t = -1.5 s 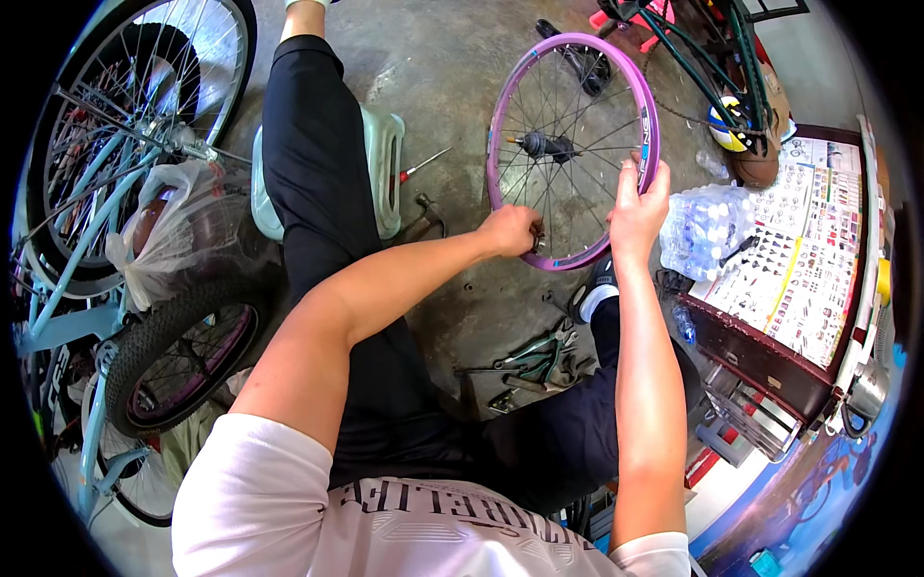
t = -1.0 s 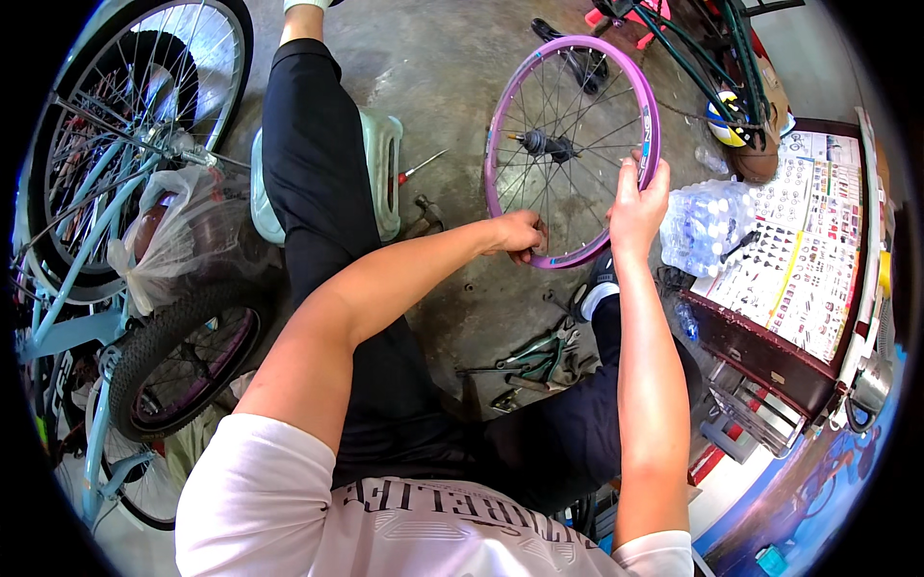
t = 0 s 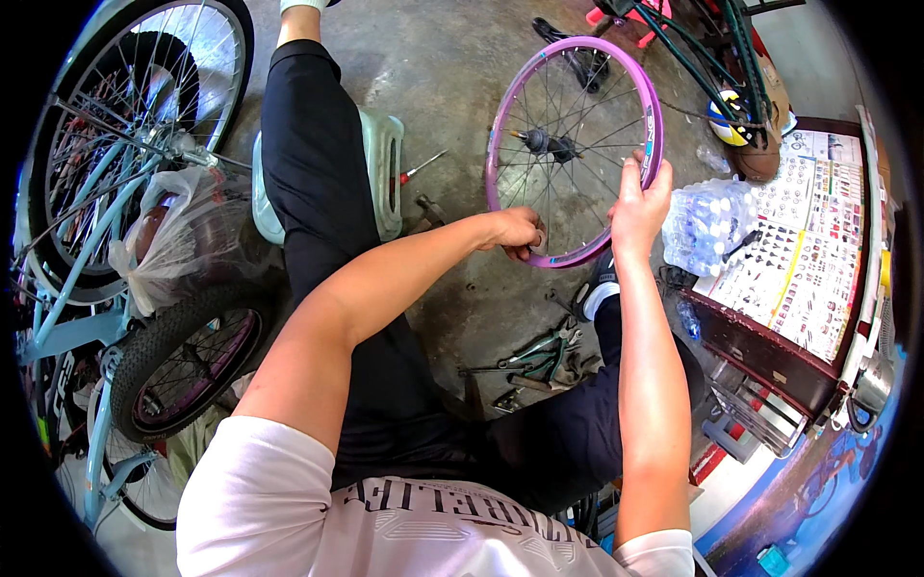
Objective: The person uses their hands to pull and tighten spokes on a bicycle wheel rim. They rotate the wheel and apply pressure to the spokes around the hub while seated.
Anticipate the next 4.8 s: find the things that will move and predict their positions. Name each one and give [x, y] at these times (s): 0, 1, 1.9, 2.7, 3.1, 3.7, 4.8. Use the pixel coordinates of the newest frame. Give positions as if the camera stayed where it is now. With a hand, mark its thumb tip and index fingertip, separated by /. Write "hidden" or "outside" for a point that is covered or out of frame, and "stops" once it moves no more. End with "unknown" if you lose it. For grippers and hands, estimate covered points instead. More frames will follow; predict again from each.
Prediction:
small round metal spoke wrench: [537, 239] [538, 240] [537, 238] [539, 237] [537, 234] [533, 235] [510, 228]
left hand: [538, 243]/[540, 243] [533, 241]/[538, 240] [541, 246]/[543, 243] [533, 238]/[535, 233] [547, 251]/[528, 235] [532, 240]/[530, 230] [499, 226]/[515, 214]

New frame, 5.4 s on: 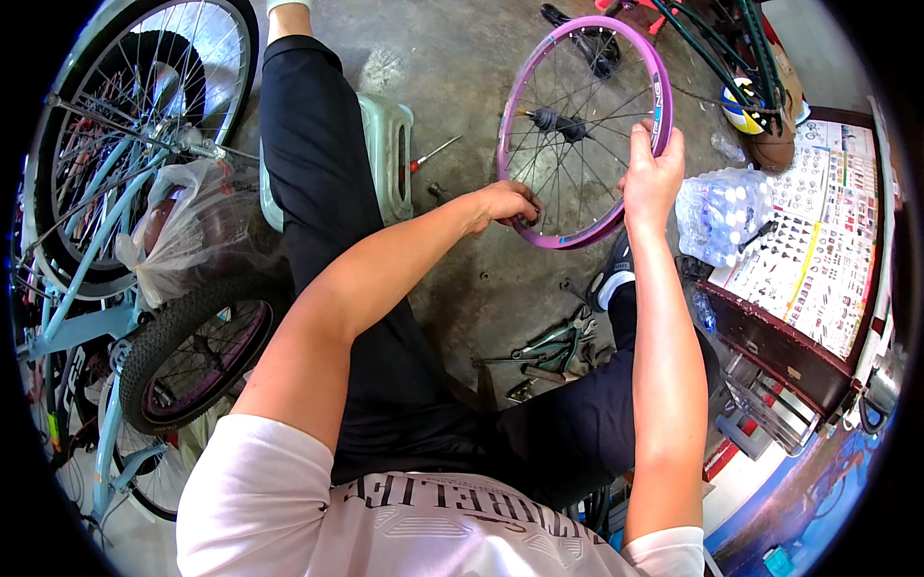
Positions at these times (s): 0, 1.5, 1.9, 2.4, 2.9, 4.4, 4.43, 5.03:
left hand: [533, 216]/[539, 210] [517, 209]/[528, 199] [527, 210]/[532, 209] [530, 216]/[537, 207] [522, 210]/[530, 193] [537, 215]/[532, 214] [536, 215]/[532, 215] [510, 207]/[515, 198]

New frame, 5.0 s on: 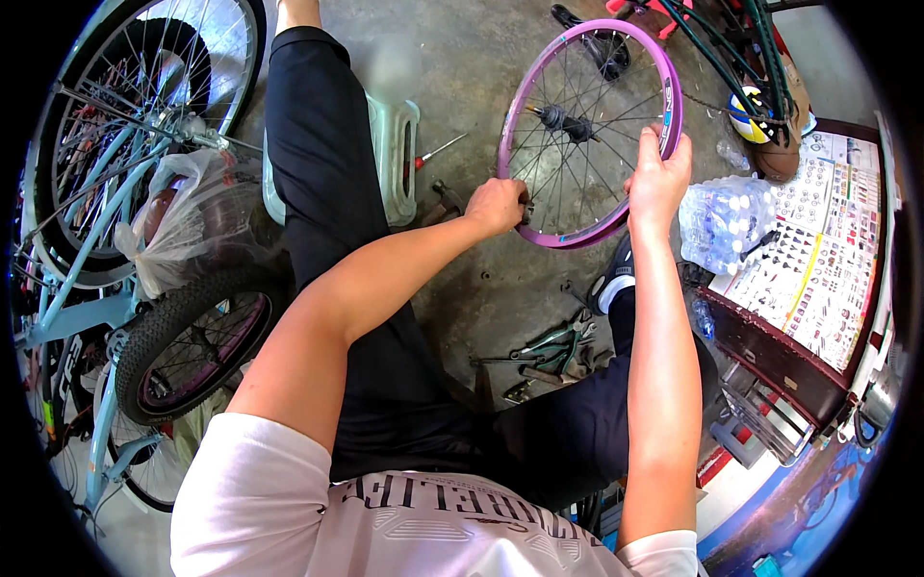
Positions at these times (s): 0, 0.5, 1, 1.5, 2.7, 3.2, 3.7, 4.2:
purple spoked bicycle wheel rim: [588, 134] [586, 130] [591, 134] [586, 122] [606, 146] [611, 149] [612, 146] [608, 141]
small round metal spoke wrench: [525, 211] [533, 211] [533, 199] [540, 202] [562, 230] [561, 231] [575, 234] [570, 229]
left hand: [517, 208]/[522, 199] [541, 213]/[540, 211] [531, 207]/[528, 200] [536, 213]/[544, 205] [552, 226]/[565, 219] [553, 228]/[567, 220] [569, 248]/[582, 232] [576, 246]/[577, 238]
right hand: [650, 130]/[651, 133] [644, 120]/[647, 125] [651, 119]/[656, 127] [620, 153]/[649, 148] [661, 144]/[675, 137] [664, 147]/[677, 141] [667, 150]/[681, 141] [654, 141]/[670, 131]

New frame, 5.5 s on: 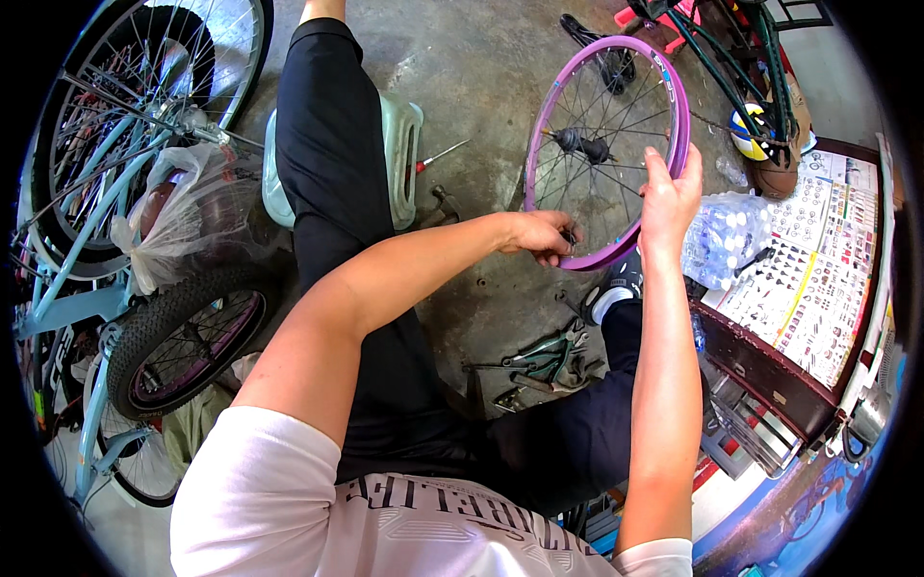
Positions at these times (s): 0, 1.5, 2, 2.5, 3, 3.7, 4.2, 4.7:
left hand: [572, 253]/[579, 243] [558, 235]/[565, 226] [570, 248]/[580, 237] [574, 254]/[571, 245] [560, 241]/[564, 235] [571, 251]/[577, 242] [574, 253]/[572, 243] [569, 253]/[566, 245]
right hand: [653, 149]/[668, 141] [667, 155]/[679, 147] [671, 159]/[682, 152] [669, 160]/[681, 153] [675, 170]/[687, 162] [673, 168]/[684, 159] [672, 167]/[685, 159] [674, 173]/[686, 166]

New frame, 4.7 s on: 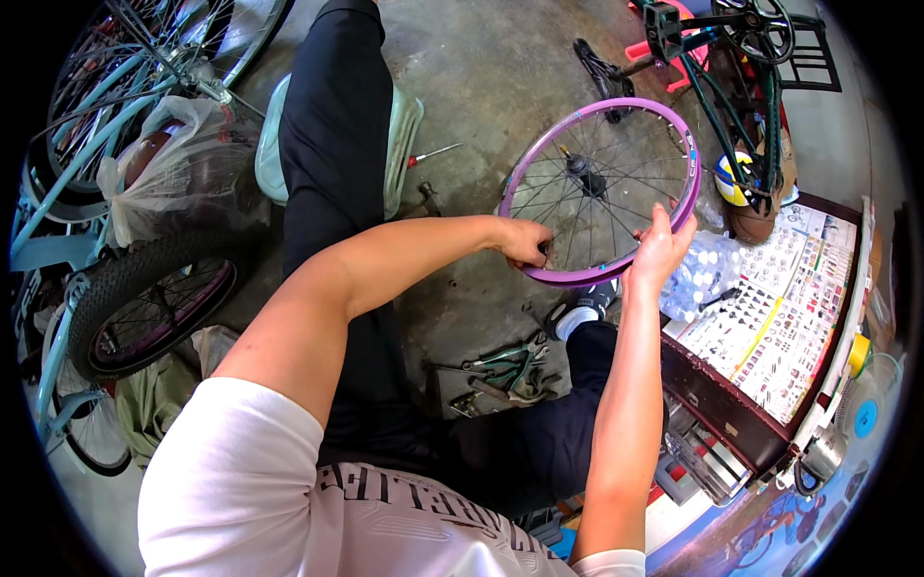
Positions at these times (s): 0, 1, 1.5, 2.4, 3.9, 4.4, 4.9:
left hand: [544, 266]/[542, 258] [550, 266]/[555, 258] [546, 264]/[545, 260] [551, 269]/[552, 258] [539, 262]/[550, 257] [548, 270]/[541, 250] [523, 248]/[538, 246]

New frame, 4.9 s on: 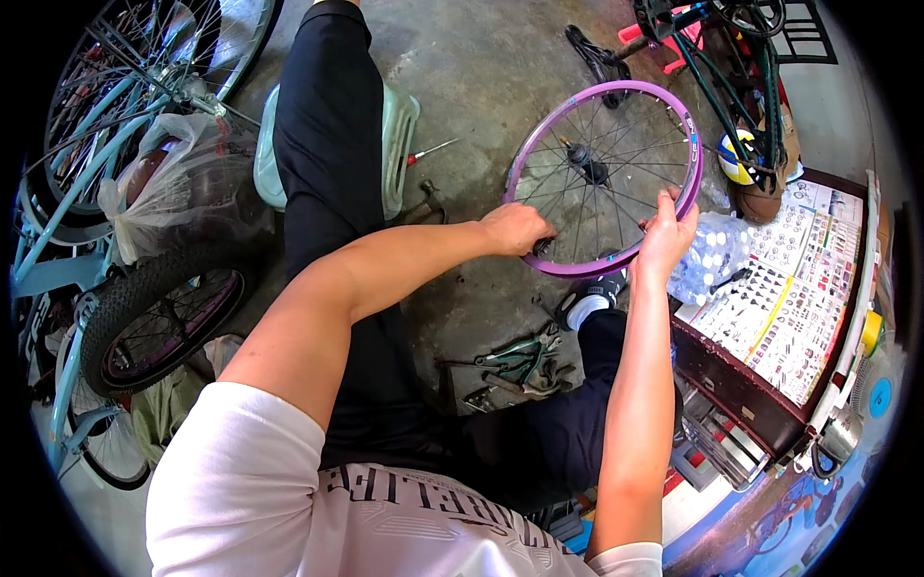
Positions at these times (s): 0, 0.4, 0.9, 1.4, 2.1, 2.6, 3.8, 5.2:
purple spoked bicycle wheel rim: [602, 176] [604, 175] [599, 173] [600, 172] [599, 167] [595, 161] [592, 151] [598, 169]
small round metal spoke wrench: [543, 247] [550, 247] [548, 241] [545, 246] [522, 222] [525, 231] [536, 231] [565, 259]
left hand: [527, 239]/[543, 236] [541, 252]/[550, 248] [556, 261]/[546, 247] [539, 247]/[539, 250] [509, 217]/[529, 211] [515, 225]/[538, 220] [528, 229]/[537, 226] [580, 256]/[577, 260]
right hand: [664, 193]/[668, 191] [666, 192]/[670, 191] [661, 182]/[666, 181] [661, 181]/[664, 181] [662, 171]/[664, 170] [648, 154]/[651, 156] [641, 133]/[648, 139] [652, 179]/[662, 174]

